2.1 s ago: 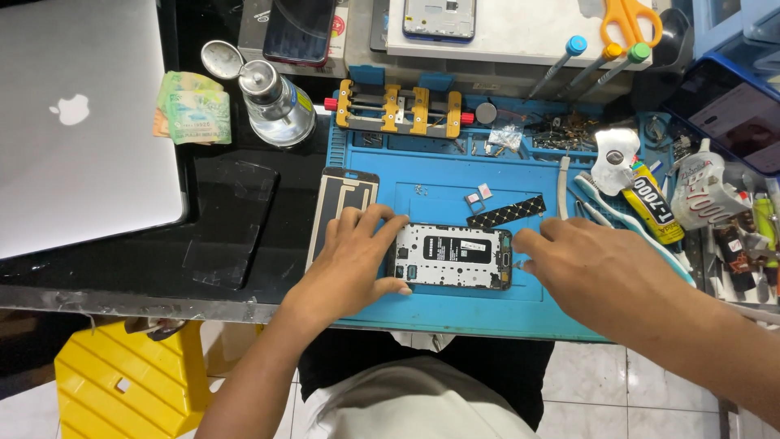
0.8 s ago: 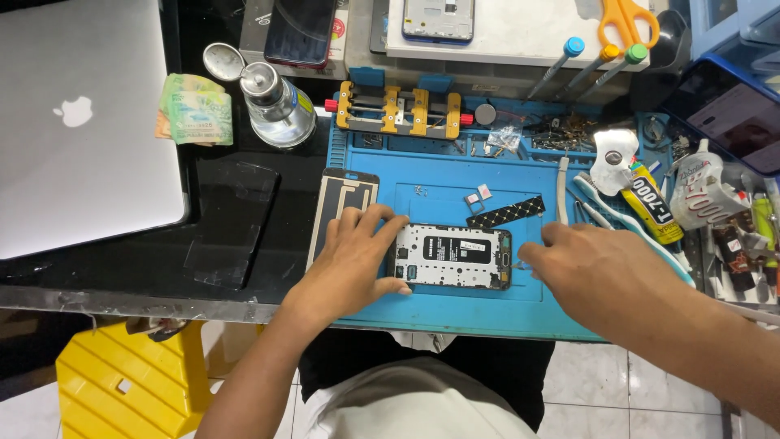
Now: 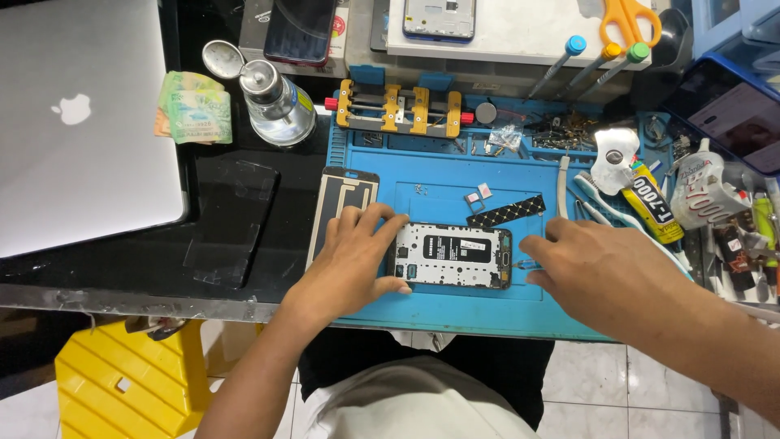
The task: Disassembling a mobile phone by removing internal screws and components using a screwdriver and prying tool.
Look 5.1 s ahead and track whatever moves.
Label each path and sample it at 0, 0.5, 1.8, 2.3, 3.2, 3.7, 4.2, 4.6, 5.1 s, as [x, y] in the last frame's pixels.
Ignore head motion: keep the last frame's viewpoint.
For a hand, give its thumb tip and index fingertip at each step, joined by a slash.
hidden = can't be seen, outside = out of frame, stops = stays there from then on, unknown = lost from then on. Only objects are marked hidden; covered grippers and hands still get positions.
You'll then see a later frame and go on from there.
left hand: [407, 289]/[406, 220] [408, 290]/[407, 220] [408, 290]/[406, 216] [408, 290]/[406, 217] [409, 289]/[407, 218] [406, 288]/[407, 219] [410, 287]/[409, 219] [411, 288]/[409, 215] [437, 272]/[438, 215]
right hand: [544, 273]/[546, 261] [544, 276]/[553, 269] [543, 265]/[549, 261] [542, 259]/[545, 252] [518, 244]/[560, 255] [528, 255]/[536, 242] [528, 245]/[567, 258] [525, 244]/[548, 251] [525, 243]/[544, 243]

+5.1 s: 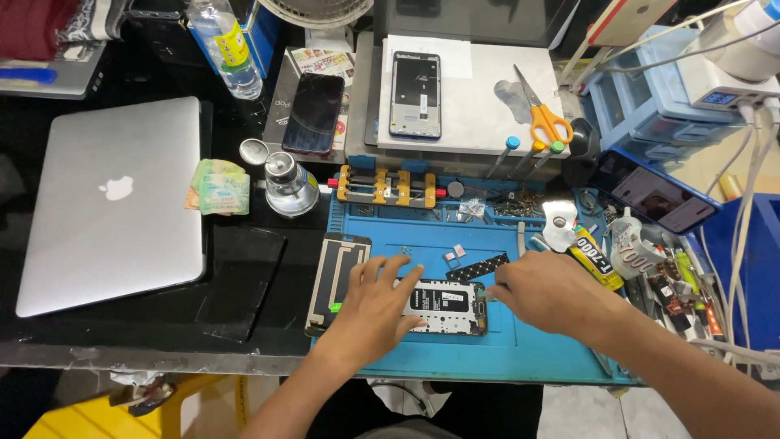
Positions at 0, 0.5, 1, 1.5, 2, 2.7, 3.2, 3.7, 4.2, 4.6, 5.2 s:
blue-handled precision knife: hidden hidden [532, 298] [538, 307] [527, 303] [512, 287] stops
patterned metal blade strip: [478, 268] [478, 268] [478, 268] [478, 268] [478, 268] [479, 272] [500, 254] stops
left hand: [421, 323]/[419, 272] [461, 310]/[464, 300] [461, 343]/[457, 280] [433, 344]/[435, 276] [429, 338]/[439, 281] [433, 336]/[441, 298] [436, 335]/[439, 300] [435, 335]/[433, 289] [439, 337]/[434, 281] [440, 334]/[431, 272] [419, 312]/[396, 265]
right hand: [492, 292]/[509, 293] [501, 294]/[502, 291] [517, 307]/[510, 293] [534, 320]/[531, 303] [526, 312]/[525, 300] [496, 286]/[474, 262] [505, 266]/[499, 239] [500, 311]/[495, 279] [503, 317]/[501, 281] [496, 315]/[494, 272] [498, 311]/[499, 270]

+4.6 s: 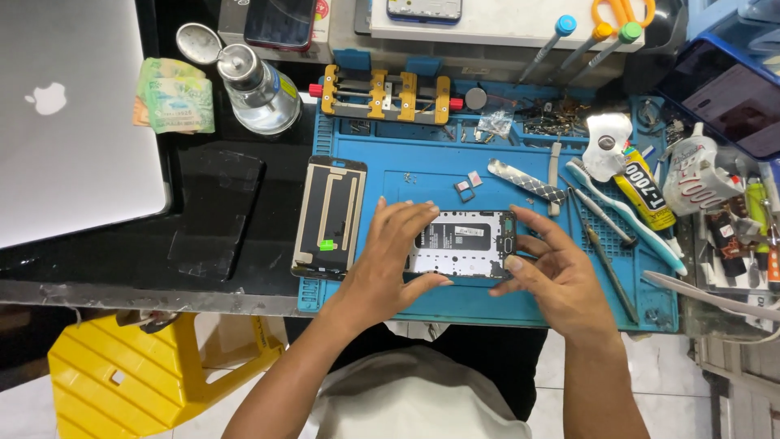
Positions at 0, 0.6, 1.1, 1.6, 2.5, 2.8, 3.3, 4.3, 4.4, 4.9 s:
opened Samsung phone chassis: [455, 245] [451, 241] [441, 243] [433, 240] [436, 238] stops
blue-handled precision knife: [544, 238] [544, 238] [544, 238] [541, 244] [506, 272] [490, 268] hidden hidden hidden hidden
left hand: [447, 279]/[439, 210] [422, 257]/[396, 199] [413, 253]/[389, 197] [420, 258]/[363, 203] [430, 270]/[374, 197] [430, 271]/[375, 197] [431, 272]/[375, 198] stops
right hand: [514, 260]/[516, 207] [517, 254]/[522, 204] [526, 253]/[533, 216] [548, 260]/[550, 235] [530, 293]/[517, 275] [517, 276]/[516, 278] [521, 276]/[529, 293] [501, 275]/[539, 293] [531, 279]/[534, 295] [530, 278]/[524, 284]

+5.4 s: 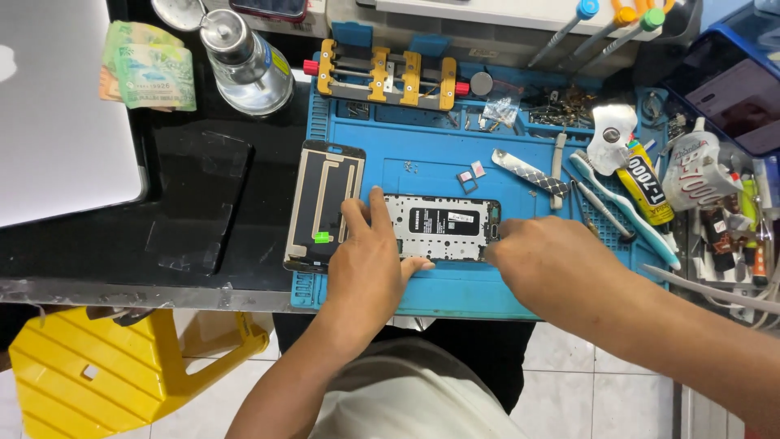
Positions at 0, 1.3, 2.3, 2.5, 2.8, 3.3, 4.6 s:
right hand: [517, 261]/[513, 269] [507, 252]/[527, 272] [514, 255]/[512, 270] [513, 258]/[507, 269] [513, 258]/[514, 270] [506, 253]/[504, 260] [504, 251]/[493, 230]

